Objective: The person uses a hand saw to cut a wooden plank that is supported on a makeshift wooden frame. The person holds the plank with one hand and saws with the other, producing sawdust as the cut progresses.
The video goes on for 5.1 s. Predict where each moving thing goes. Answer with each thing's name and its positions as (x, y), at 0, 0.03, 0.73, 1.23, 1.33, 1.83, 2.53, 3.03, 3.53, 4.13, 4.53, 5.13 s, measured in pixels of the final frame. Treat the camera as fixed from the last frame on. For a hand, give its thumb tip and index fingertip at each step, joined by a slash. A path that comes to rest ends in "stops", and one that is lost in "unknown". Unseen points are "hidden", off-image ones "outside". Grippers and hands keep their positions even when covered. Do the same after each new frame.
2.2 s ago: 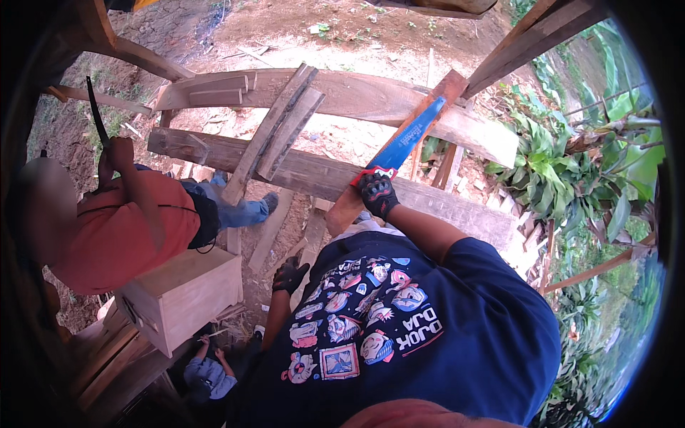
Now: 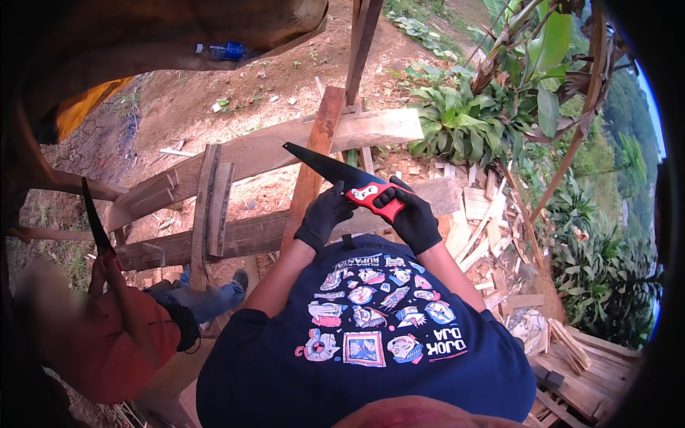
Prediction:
hand saw with blue blade and red handle: (342, 177) (342, 180) (354, 186) (395, 227) (392, 228) (385, 225) (357, 202) (344, 204) (359, 186) (328, 202) (318, 193) (318, 192)
reddish-brown wooden plank: (311, 170) (311, 170) (311, 170) (316, 176) (312, 179) (304, 185) (291, 228) (288, 237) (291, 247) (292, 225) stops
left hand: (337, 188)/(345, 190) (341, 184)/(348, 187) (356, 186)/(361, 192) (332, 203)/(305, 180) (324, 201)/(298, 179) (309, 216)/(293, 185) (292, 259)/(280, 230) (294, 264)/(278, 235) (307, 205)/(293, 193) (312, 217)/(289, 197) (314, 221)/(290, 208) (317, 225)/(289, 207)
right hand: (401, 194)/(391, 178) (399, 194)/(389, 179) (380, 223)/(381, 204) (414, 259)/(421, 247) (411, 262)/(418, 250) (402, 249)/(409, 239) (379, 226)/(383, 212) (369, 218)/(372, 204) (380, 198)/(377, 191) (352, 219)/(352, 200) (346, 210)/(344, 195) (350, 212)/(346, 195)

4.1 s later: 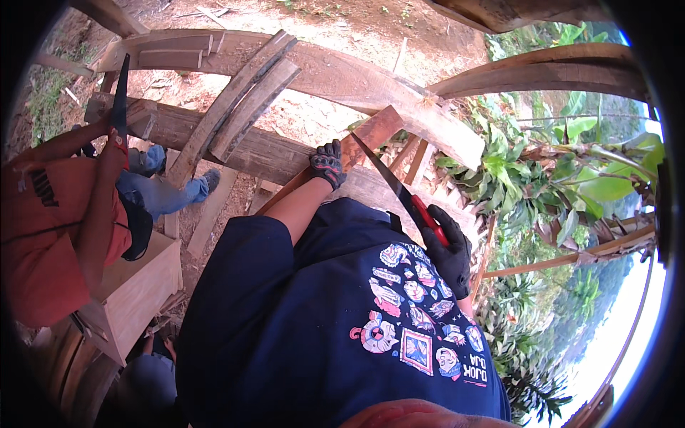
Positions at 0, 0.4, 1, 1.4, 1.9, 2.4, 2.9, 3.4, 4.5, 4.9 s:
hand saw with blue blade and red handle: (399, 190) (401, 175) (406, 178) (403, 168) (406, 145) (384, 141) (357, 130) (352, 128) (377, 164) (376, 160)
left hand: (343, 174)/(333, 140) (344, 180)/(326, 151) (344, 186)/(326, 149) (343, 187)/(326, 149) (339, 188)/(325, 151) (341, 187)/(326, 150) (340, 187)/(327, 150) (342, 182)/(328, 148) stops
right hand: (426, 232)/(433, 212) (426, 220)/(429, 202) (432, 227)/(434, 206) (430, 211)/(432, 189) (430, 182)/(424, 156) (404, 166)/(400, 150) (365, 146)/(363, 136) (364, 147)/(367, 137) (403, 206)/(407, 193) (402, 190)/(401, 183)

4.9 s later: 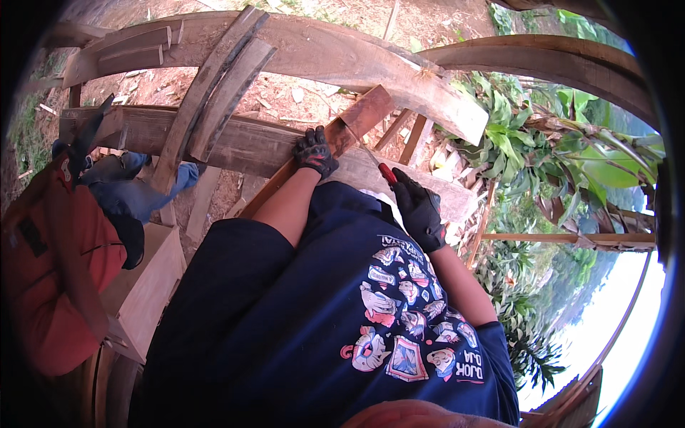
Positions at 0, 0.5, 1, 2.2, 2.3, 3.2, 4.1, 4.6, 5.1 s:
hand saw with blue blade and red handle: (367, 151) (363, 146) (339, 117) (363, 163) (361, 157) (322, 117) (365, 156) (348, 132) (326, 119)
reddish-brown wooden plank: (303, 159) (303, 157) (297, 162) (303, 171) (301, 172) (300, 180) (303, 172) (298, 180) (299, 183)
left hand: (334, 162)/(317, 126) (331, 162)/(313, 129) (329, 165)/(310, 129) (330, 177)/(311, 142) (328, 176)/(311, 143) stops
right hand: (397, 186)/(396, 174) (383, 185)/(386, 164) (349, 139)/(347, 130) (383, 207)/(389, 180) (381, 206)/(383, 172) (332, 121)/(334, 124) (395, 189)/(391, 164) (355, 127)/(359, 123) (330, 123)/(330, 119)

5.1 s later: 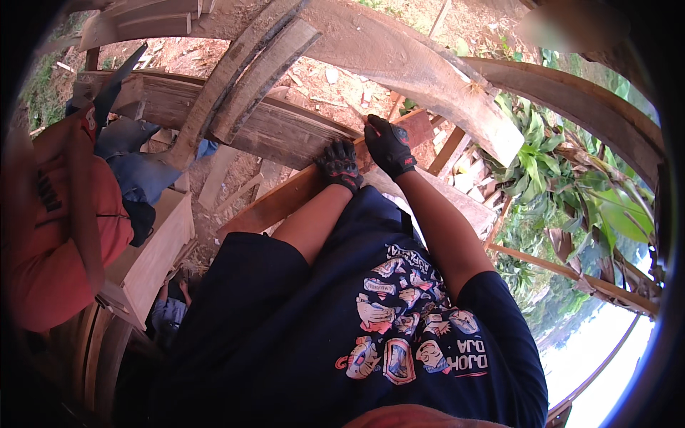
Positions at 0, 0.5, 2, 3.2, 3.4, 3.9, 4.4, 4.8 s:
hand saw with blue blade and red handle: (363, 118) (366, 120) (436, 215) (445, 233) (447, 229) (446, 228) (446, 236) (436, 231)
reddish-brown wooden plank: (323, 175) (323, 168) (318, 149) (298, 153) (303, 154) (304, 153) (312, 163) (314, 156)
left hand: (356, 172)/(346, 139) (359, 175)/(348, 139) (292, 176)/(284, 167) (284, 175)/(274, 156) (292, 182)/(279, 157) (300, 167)/(295, 134) (315, 183)/(314, 137) (313, 177)/(312, 133)
right hand: (367, 125)/(366, 118) (379, 150)/(381, 131) (444, 250)/(448, 228) (448, 277)/(457, 256) (450, 278)/(458, 259) (452, 278)/(460, 261) (452, 282)/(460, 267) (441, 278)/(449, 261)

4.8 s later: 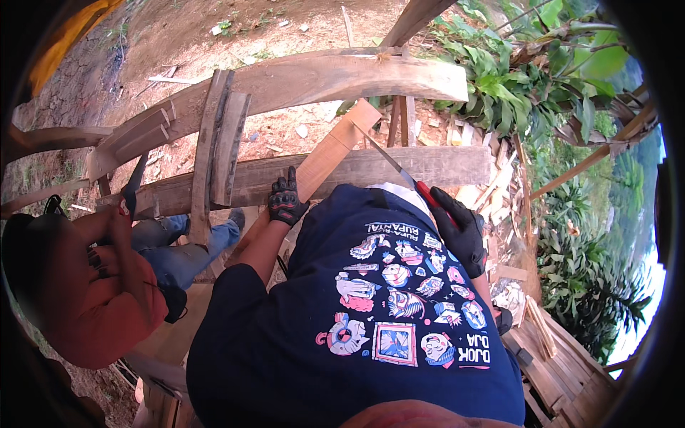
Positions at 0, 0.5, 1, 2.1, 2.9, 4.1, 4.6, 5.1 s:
hand saw with blue blade and red handle: (401, 171) (397, 163) (366, 157) (380, 154) (350, 141) (316, 124) stops
left hand: (309, 204)/(289, 169) (301, 148)/(293, 159) stops
right hand: (438, 210)/(436, 192) (434, 203)/(434, 184) (412, 191)/(408, 172) (433, 197)/(426, 175) (388, 165)/(380, 150) (335, 134)/(330, 125) (337, 140)/(337, 130) (339, 139)/(337, 126)

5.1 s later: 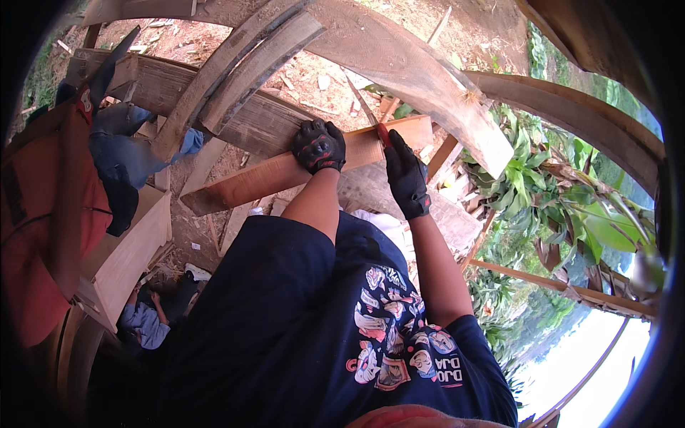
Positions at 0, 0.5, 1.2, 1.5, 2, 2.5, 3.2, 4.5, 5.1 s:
hand saw with blue blade and red handle: (372, 120) (375, 119) (371, 116) (390, 155) (414, 198) (404, 156) (373, 117) (369, 107) (416, 189)
right hand: (388, 150)/(393, 132) (382, 139)/(387, 129) (383, 133)/(383, 125) (405, 197)/(411, 176) (421, 260)/(438, 227) (422, 185)/(423, 166) (378, 140)/(380, 122) (383, 137)/(383, 121) (442, 246)/(442, 221)

